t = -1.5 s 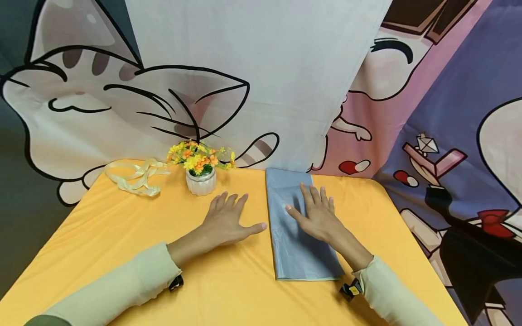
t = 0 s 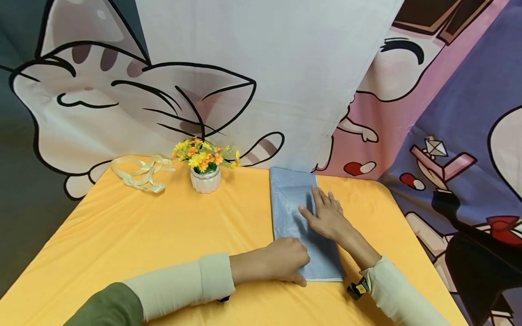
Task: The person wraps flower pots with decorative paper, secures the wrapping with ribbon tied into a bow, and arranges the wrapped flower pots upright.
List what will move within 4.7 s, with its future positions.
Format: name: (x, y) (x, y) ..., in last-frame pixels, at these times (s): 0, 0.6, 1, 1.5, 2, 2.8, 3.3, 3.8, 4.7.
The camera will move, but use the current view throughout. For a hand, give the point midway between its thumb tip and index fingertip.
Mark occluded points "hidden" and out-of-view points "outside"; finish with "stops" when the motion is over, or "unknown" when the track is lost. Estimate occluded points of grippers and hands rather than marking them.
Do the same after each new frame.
left hand: (300, 279) (303, 275) (305, 275) (304, 272) (294, 262) stops
right hand: (307, 196) (313, 194) (317, 194) (326, 196) (332, 205) (315, 210) (322, 206) (326, 214) (316, 227)

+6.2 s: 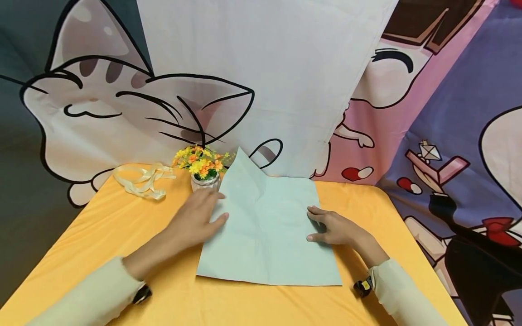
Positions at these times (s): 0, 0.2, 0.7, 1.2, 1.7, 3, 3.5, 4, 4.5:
blue wrapping paper sheet: (268, 226) (268, 226) (280, 229) (285, 244) (277, 234) (271, 232) stops
left hand: (227, 207) (248, 212) (261, 227) (262, 233) (253, 218) (198, 186) (203, 182) (202, 182) (209, 179)

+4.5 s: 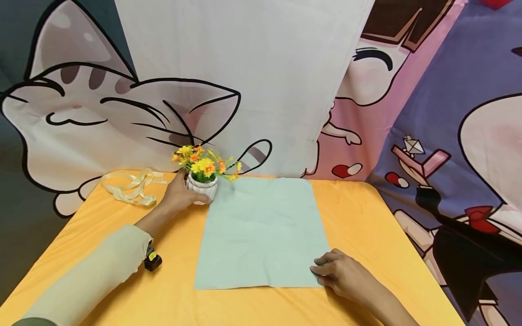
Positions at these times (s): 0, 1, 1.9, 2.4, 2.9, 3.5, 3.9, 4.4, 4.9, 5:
white pot of yellow flowers: (203, 176) (255, 188) (291, 199) (300, 205) (305, 210) (305, 209) (304, 209) (303, 210) (300, 208) (300, 208)
left hand: (200, 182) (248, 196) (280, 204) (288, 207) (295, 211) (295, 210) (287, 206) (262, 215) (229, 216) (222, 213)
right hand: (313, 277) (313, 278) (313, 279) (314, 279) (313, 279) (313, 278) (314, 280) (308, 270) (291, 218) (288, 213)

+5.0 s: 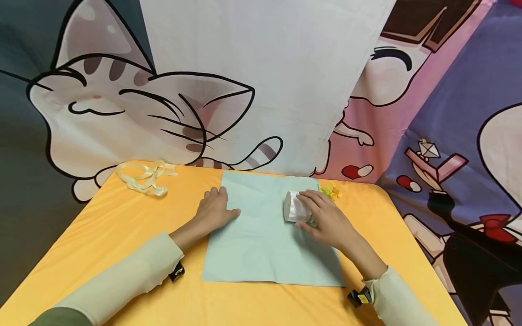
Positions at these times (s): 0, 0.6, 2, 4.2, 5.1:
blue wrapping paper sheet: (272, 227) (272, 226) (297, 230) (313, 217) (313, 221)
left hand: (231, 208) (220, 210) (280, 197) (288, 198) (288, 198)
right hand: (297, 211) (297, 205) (298, 205) (323, 196) (334, 204)

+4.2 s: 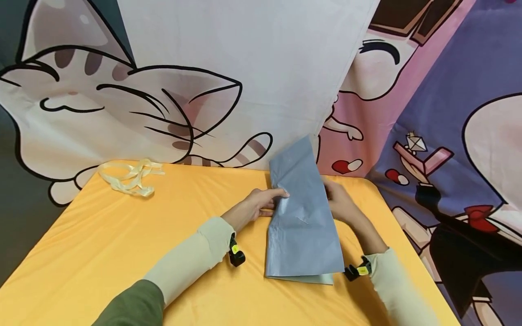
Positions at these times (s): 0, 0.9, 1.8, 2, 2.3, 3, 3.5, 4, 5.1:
blue wrapping paper sheet: (303, 214) (304, 218) (299, 225) (299, 226) (298, 225) (297, 227) (297, 221) (299, 216) (292, 195)
white pot of yellow flowers: hidden hidden (317, 198) (317, 198) (316, 198) (315, 200) (317, 200) (315, 201) (291, 181)
left hand: (279, 195) (279, 196) (281, 196) (282, 196) (282, 197) (284, 192) (291, 194) (294, 194) (284, 188)
right hand: (313, 193) (325, 201) (286, 205) (284, 205) (283, 206) (283, 204) (289, 205) (290, 215) (294, 209)

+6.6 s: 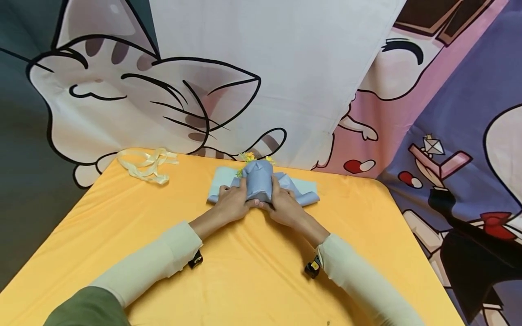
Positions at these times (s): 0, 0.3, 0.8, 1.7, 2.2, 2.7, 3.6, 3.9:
left hand: (250, 187) (244, 187) (243, 188) (219, 185) (230, 174) (229, 175) (243, 174) (244, 172)
right hand: (266, 188) (260, 188) (245, 183) (247, 179) stops

